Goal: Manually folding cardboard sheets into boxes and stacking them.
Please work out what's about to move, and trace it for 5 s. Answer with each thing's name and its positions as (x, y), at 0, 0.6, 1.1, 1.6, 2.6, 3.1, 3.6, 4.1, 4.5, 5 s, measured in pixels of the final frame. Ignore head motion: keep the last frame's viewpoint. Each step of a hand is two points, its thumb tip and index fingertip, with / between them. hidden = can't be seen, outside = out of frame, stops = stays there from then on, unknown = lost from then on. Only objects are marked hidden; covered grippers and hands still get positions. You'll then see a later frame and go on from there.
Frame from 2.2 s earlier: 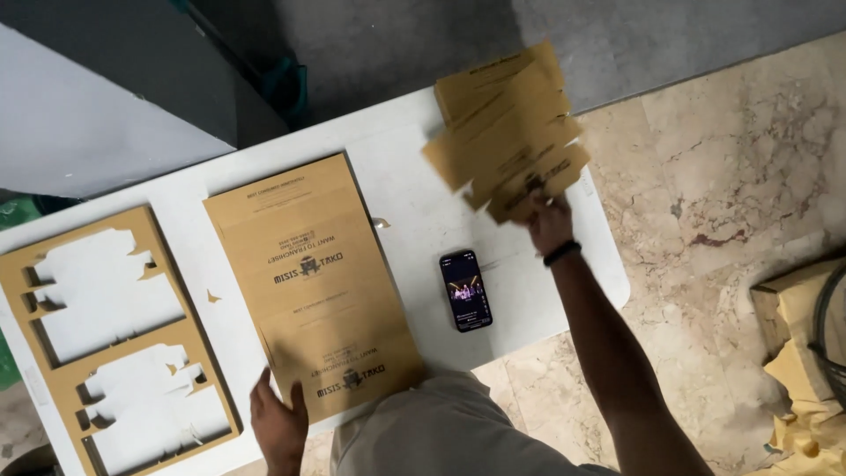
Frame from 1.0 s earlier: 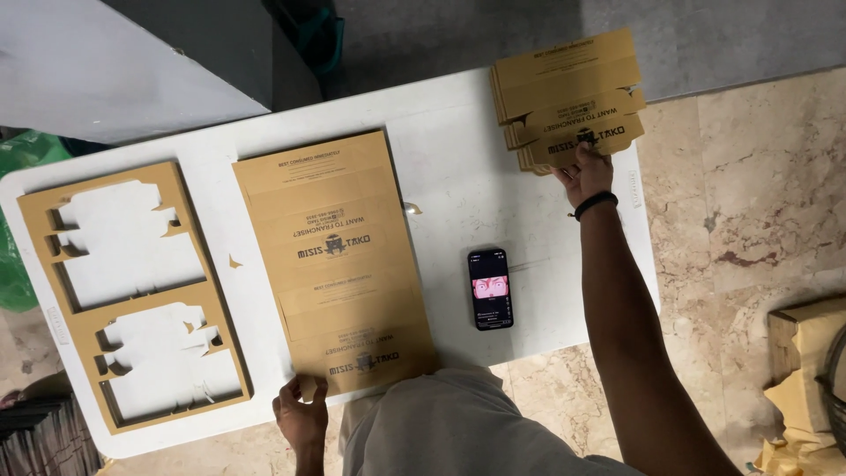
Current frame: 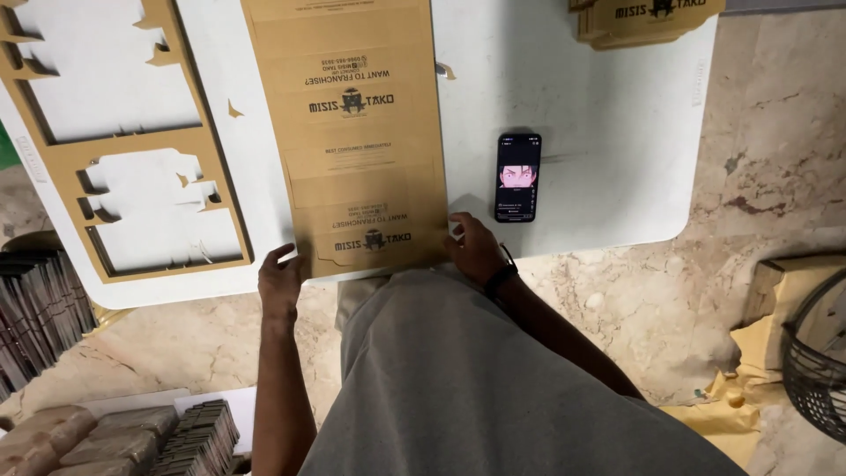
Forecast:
bunch of large printed cardboard sheets: (353, 126) (353, 127) (355, 133) (352, 128) (340, 101) (335, 85) (354, 132) (357, 147) (358, 146) (349, 144)
left hand: (301, 256)/(291, 247) (300, 255)/(294, 245) (292, 253)/(287, 239) (245, 216)/(252, 198) (261, 142)/(278, 159) (269, 146)/(264, 150) (295, 220)/(295, 204) (342, 297)/(295, 229) (330, 296)/(301, 243) (307, 229)/(309, 236)
right hand: (449, 236)/(451, 218) (441, 232)/(445, 215) (473, 215)/(463, 204) (462, 191)/(441, 151) (424, 98)/(431, 103) (438, 115)/(437, 119) (440, 200)/(441, 184) (428, 271)/(430, 240) (441, 265)/(433, 240) (311, 211)/(328, 230)

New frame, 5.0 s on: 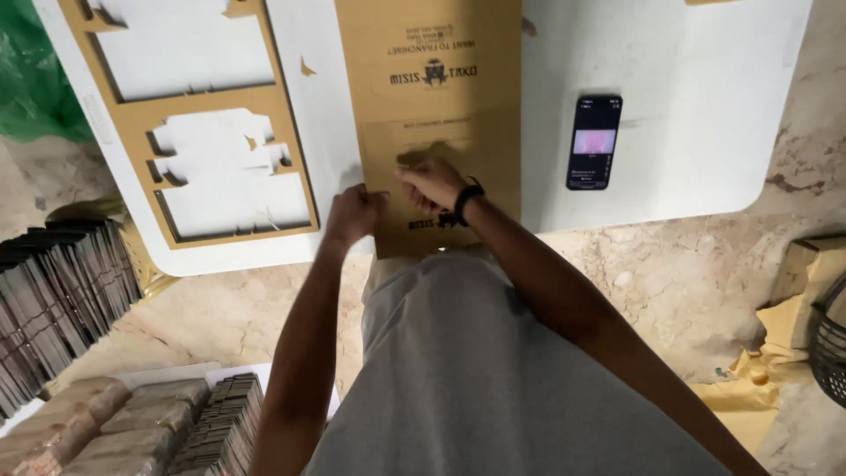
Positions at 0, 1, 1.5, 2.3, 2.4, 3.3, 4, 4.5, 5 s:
left hand: (381, 194)/(379, 202) (377, 180)/(365, 193) (378, 182)/(367, 191) (389, 199)/(378, 207) (389, 199)/(378, 204) (383, 180)/(387, 198) (384, 170)/(379, 189) (390, 210)/(351, 196) (447, 216)/(497, 160)
right hand: (396, 172)/(408, 194) (373, 192)/(397, 205) (389, 187)/(393, 201) (402, 209)/(410, 215) (403, 206)/(413, 212) (405, 200)/(410, 209) (403, 208)/(407, 208) (509, 221)/(517, 234) (505, 229)/(495, 232)

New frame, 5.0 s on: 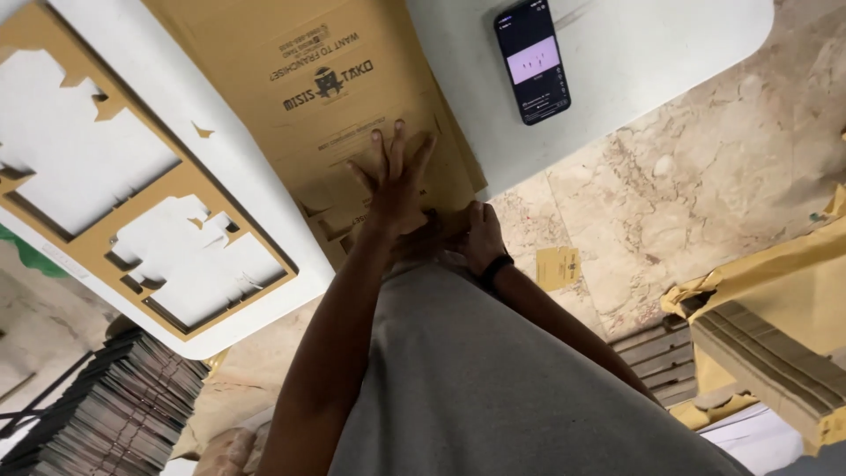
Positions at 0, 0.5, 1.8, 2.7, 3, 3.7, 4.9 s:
left hand: (408, 215)/(431, 138) (402, 205)/(421, 131) (430, 205)/(423, 137) (441, 160)/(392, 103) (438, 169)/(393, 100) (430, 174)/(396, 103) (424, 161)/(367, 106)
right hand: (476, 200)/(471, 204) (469, 196)/(469, 204) (424, 190)/(443, 176) (447, 163)/(467, 180) (446, 168)/(473, 184) (440, 163)/(461, 180) (436, 148)/(443, 164)

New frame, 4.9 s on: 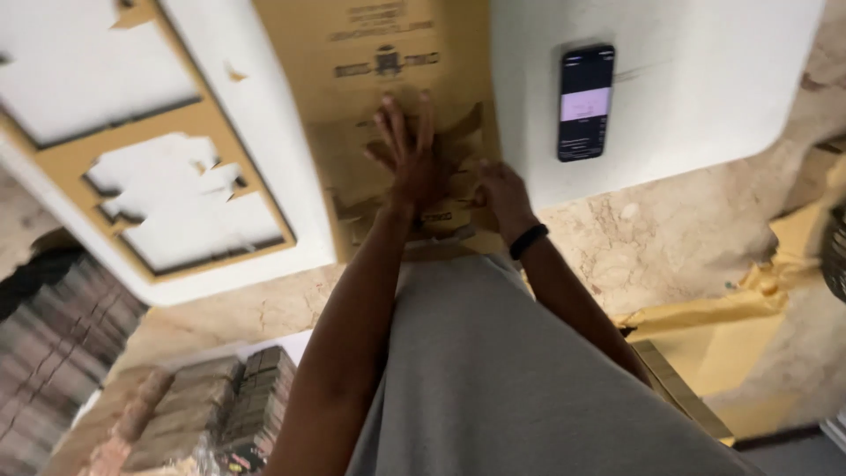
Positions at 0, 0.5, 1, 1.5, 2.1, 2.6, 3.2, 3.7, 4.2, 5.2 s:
bunch of large printed cardboard sheets: (393, 98) (388, 98) (390, 106) (393, 97) (393, 88) (390, 82) (387, 76) (394, 83) (395, 77) (399, 96)
left hand: (460, 165)/(425, 97) (332, 188)/(319, 190) (340, 194)/(333, 200) (344, 191)/(334, 200) (344, 197)/(334, 195) (350, 178)/(340, 187) (345, 173)/(340, 184) (359, 185)/(351, 190) (358, 176)/(350, 189) (338, 200)/(339, 199)
right hand: (480, 159)/(480, 175) (467, 195)/(492, 155) (342, 196)/(361, 214) (353, 201)/(372, 218) (363, 209)/(381, 216) (371, 207)/(378, 215) (370, 198)/(375, 207) (387, 192)/(391, 201) (377, 185)/(382, 197) (380, 222)/(392, 225)

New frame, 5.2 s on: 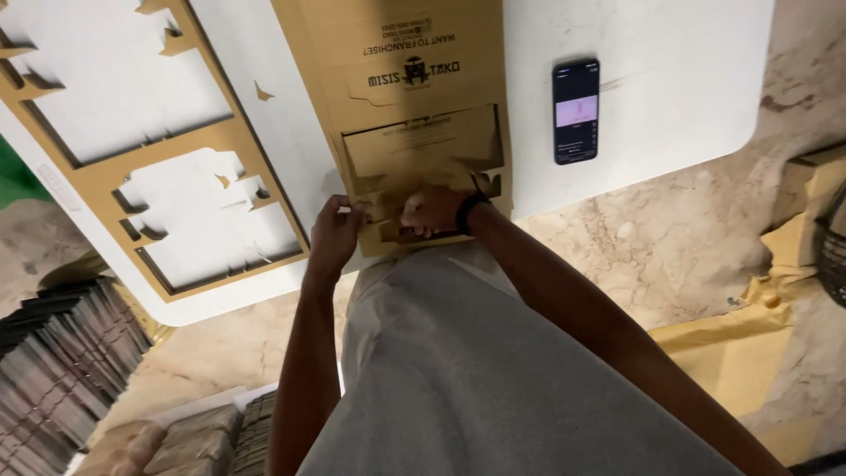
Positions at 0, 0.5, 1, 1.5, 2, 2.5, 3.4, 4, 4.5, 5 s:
bunch of die-cut cardboard box blanks: (426, 178) (425, 215) (435, 189) (443, 234) (415, 382) (816, 164) outside outside outside outside
left hand: (361, 205)/(360, 206) (343, 235)/(350, 236) (428, 238)/(397, 253) (421, 275)/(428, 273) (438, 437)/(461, 455) (749, 239)/(714, 268) (796, 48)/(743, 87) outside (397, 142)/(411, 133) (448, 235)/(461, 231)
right hand: (401, 222)/(411, 228) (442, 225)/(462, 238) (465, 181)/(468, 173) (450, 212)/(446, 202) (492, 245)/(477, 227) (775, 92)/(742, 57) outside outside outside outside

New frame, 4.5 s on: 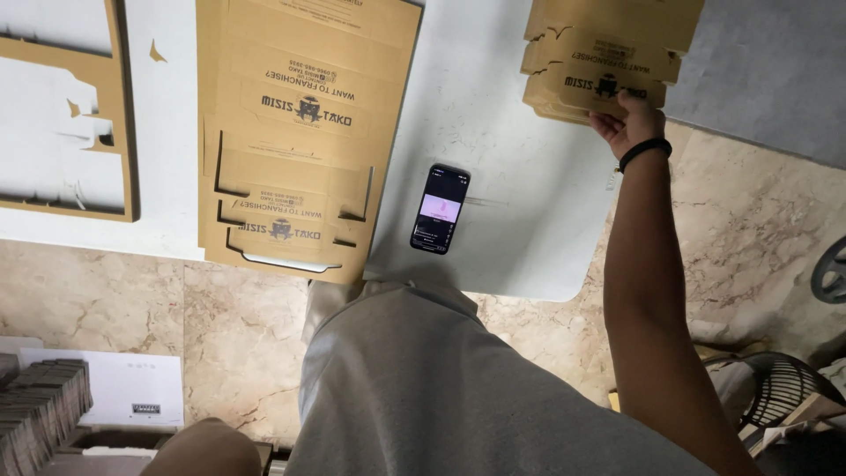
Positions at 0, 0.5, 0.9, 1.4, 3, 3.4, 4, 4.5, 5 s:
bunch of large printed cardboard sheets: (304, 135) (304, 135) (304, 135) (304, 135) (194, 92) (196, 35) (261, 110) (285, 105) (288, 114)
bunch of die-cut cardboard box blanks: (611, 46) (610, 47) (605, 45) (604, 69) hidden hidden hidden hidden hidden
left hand: (137, 123)/(170, 126) (115, 221)/(155, 230) outside (255, 281)/(258, 240) unknown
right hand: (620, 94)/(619, 97) (620, 94)/(619, 97) (611, 94)/(613, 103) (612, 163)/(613, 174) (307, 261)/(340, 240) (305, 257)/(308, 249) (338, 233)/(343, 238) (336, 209)/(345, 214) (327, 219)/(348, 209)

